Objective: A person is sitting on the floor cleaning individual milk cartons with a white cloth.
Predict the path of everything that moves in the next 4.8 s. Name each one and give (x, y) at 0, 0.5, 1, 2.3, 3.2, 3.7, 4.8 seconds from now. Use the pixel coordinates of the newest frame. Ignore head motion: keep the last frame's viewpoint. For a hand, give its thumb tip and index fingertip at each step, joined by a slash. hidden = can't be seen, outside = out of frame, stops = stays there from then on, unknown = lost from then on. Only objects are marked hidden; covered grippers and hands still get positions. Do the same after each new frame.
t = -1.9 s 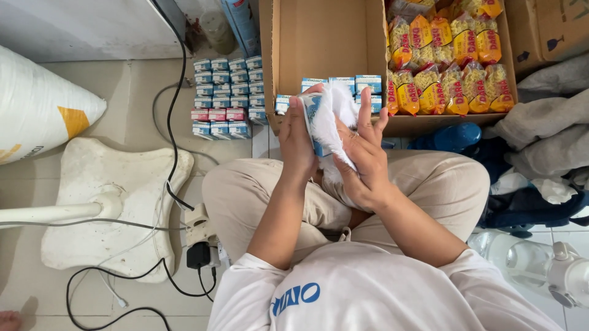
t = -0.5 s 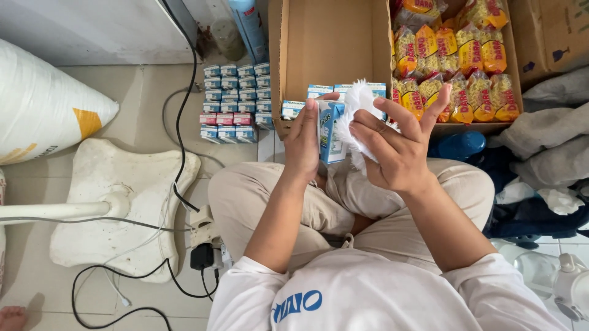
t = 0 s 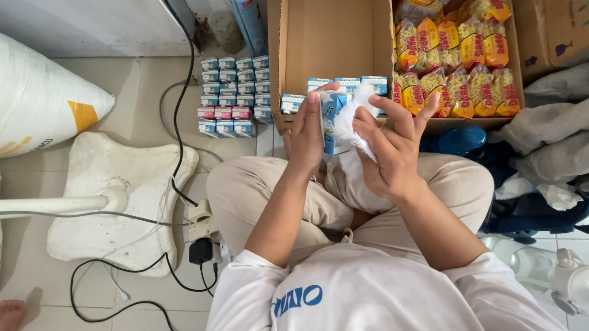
blue and white milk carton: (334, 122) (330, 117) (326, 112) (314, 107) (315, 110) (319, 117) (314, 106)
fluffy white cloth: (354, 121) (350, 123) (356, 133) (336, 144) (338, 143) (376, 119) (333, 136)
left hand: (311, 93)/(339, 90) (308, 94)/(330, 77) (300, 96)/(316, 69) (281, 85)/(310, 70) (283, 86)/(316, 72) (302, 103)/(331, 89) (298, 103)/(317, 107)
right hand: (363, 143)/(354, 127) (356, 138)/(351, 114) (364, 134)/(359, 105) (341, 175)/(330, 149) (340, 173)/(335, 157) (400, 131)/(389, 107) (299, 189)/(314, 151)

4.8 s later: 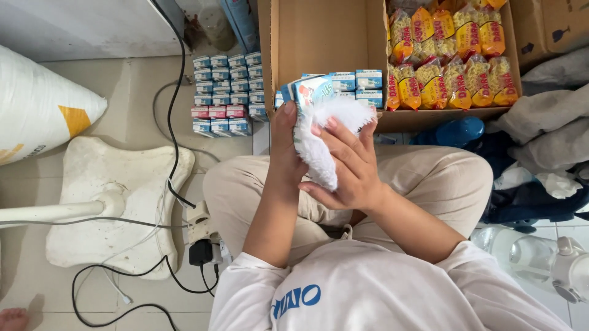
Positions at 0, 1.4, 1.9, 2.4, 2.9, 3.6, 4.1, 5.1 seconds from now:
blue and white milk carton: (309, 103) (321, 105) (338, 120) (333, 135) (332, 139) (338, 136) (327, 139) (328, 153)
fluffy white cloth: (329, 133) (341, 140) (361, 121) (360, 136) (360, 136) (366, 122) (369, 137) (349, 105)
left hand: (293, 101)/(313, 104) (303, 104)/(322, 96) (345, 145)/(329, 90) (333, 153)/(331, 102) (336, 159)/(337, 102) (339, 146)/(345, 109) (319, 153)/(325, 97) (331, 149)/(334, 118)
right hand: (297, 189)/(311, 150) (360, 193)/(334, 173) (374, 117)/(359, 110) (371, 123)/(365, 114) (376, 135)/(357, 139) (401, 127)/(370, 121) (388, 109)/(372, 89) (313, 169)/(332, 123)

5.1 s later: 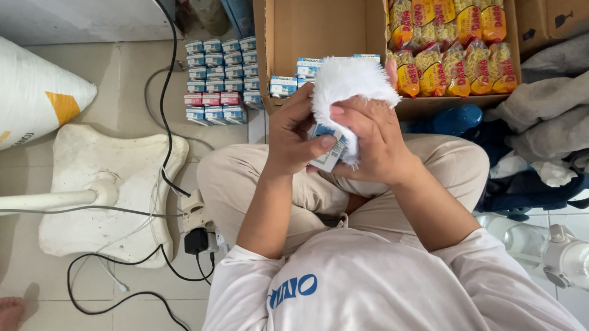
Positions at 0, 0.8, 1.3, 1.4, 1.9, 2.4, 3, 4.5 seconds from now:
blue and white milk carton: (328, 143) (330, 111) (327, 109) (319, 111) (322, 119) (312, 111) stops
fluffy white cloth: (350, 94) (361, 84) (374, 102) (364, 108) (385, 84) (344, 101) (347, 133) (343, 143)
left hand: (331, 139)/(334, 107) (312, 100)/(327, 90) (329, 106)/(330, 86) (311, 105)/(324, 89) (312, 108)/(323, 98) (299, 98)/(317, 93) (306, 100)/(314, 92) (303, 107)/(314, 98)
right hand: (312, 160)/(333, 112) (326, 133)/(356, 73) (324, 144)/(356, 109) (329, 151)/(349, 126) (365, 119)/(353, 96) (354, 123)/(329, 123) (353, 142)/(331, 143) (353, 153)/(331, 153)

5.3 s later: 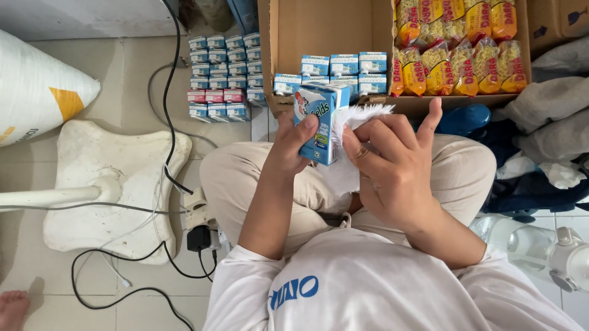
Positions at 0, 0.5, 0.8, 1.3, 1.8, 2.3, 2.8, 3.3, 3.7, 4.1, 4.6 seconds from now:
blue and white milk carton: (321, 121) (307, 110) (313, 115) (318, 118) (319, 122) (321, 118) (300, 96) (307, 86) (311, 87) (312, 93) (323, 121)
fluffy white cloth: (351, 140) (341, 131) (345, 132) (350, 133) (357, 116) (357, 123) (337, 133) (347, 122) (349, 111) (378, 128) (367, 96)
left hand: (312, 119)/(330, 97) (294, 103)/(316, 92) (308, 111)/(318, 91) (314, 117)/(325, 94) (316, 120)/(328, 101) (325, 121)/(326, 94) (296, 96)/(296, 71) (293, 74)/(316, 77) (300, 69)/(323, 69) (296, 85)/(322, 82) (340, 116)/(324, 78)
right hand: (370, 148)/(341, 138) (365, 150)/(325, 141) (356, 140)/(333, 129) (362, 132)/(340, 117) (366, 134)/(334, 115) (366, 133)/(342, 108) (357, 146)/(328, 124) (354, 137)/(339, 111) (344, 141)/(325, 128) (401, 133)/(397, 112) (319, 159)/(346, 107)

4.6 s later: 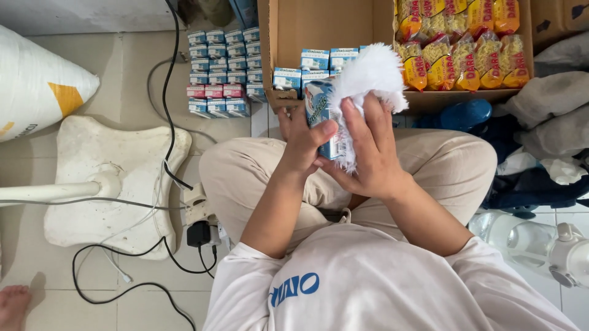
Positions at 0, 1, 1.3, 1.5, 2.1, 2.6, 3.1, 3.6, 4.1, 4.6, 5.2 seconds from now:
blue and white milk carton: (323, 118) (318, 117) (321, 130) (308, 110) (333, 125) (310, 89) (312, 97) (326, 102) (332, 109) (334, 111) (322, 97)
fluffy white cloth: (368, 92) (387, 106) (360, 91) (347, 112) (364, 88) (367, 126) (365, 101) (367, 84) (365, 90) (367, 81) (369, 116)
left hand: (341, 113)/(325, 74) (290, 97)/(331, 82) (311, 103)/(324, 97) (292, 91)/(329, 64) (327, 110)/(332, 87) (287, 82)/(295, 75) (313, 93)/(309, 84) (319, 103)/(317, 70) (307, 100)/(335, 98) (319, 101)/(338, 96) (283, 90)/(323, 86)
right hand: (319, 156)/(347, 104) (401, 142)/(398, 122) (349, 152)/(344, 113) (341, 164)/(331, 137) (356, 145)/(354, 104) (374, 156)/(368, 135) (337, 145)/(336, 123) (352, 118)/(366, 90) (342, 129)/(361, 92) (339, 134)/(355, 101) (368, 135)/(374, 123)

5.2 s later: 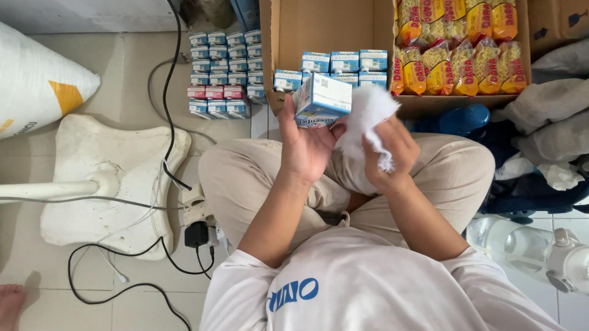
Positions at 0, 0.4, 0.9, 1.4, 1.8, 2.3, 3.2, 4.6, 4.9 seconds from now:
blue and white milk carton: (322, 100) (353, 109) (307, 95) (322, 134) (322, 111) (325, 136) (317, 109) (303, 97) (304, 97)
fluffy white cloth: (368, 120) (389, 83) (345, 114) (351, 94) (374, 124) (350, 96) (390, 88) (345, 132) (348, 137)
left hand: (285, 93)/(323, 90) (335, 115)/(342, 104) (304, 98)/(313, 77) (313, 83)/(292, 92) (303, 97)/(332, 99) (321, 107)/(343, 117) (296, 92)/(318, 96) (289, 88)/(307, 94) (289, 89)/(307, 92)
right hand: (367, 138)/(373, 127) (363, 126)/(400, 84) (333, 159)/(331, 136) (344, 144)/(334, 117) (406, 152)/(379, 143) (334, 152)/(334, 109) (418, 81)/(427, 53) (349, 162)/(338, 137) (352, 160)/(340, 141)

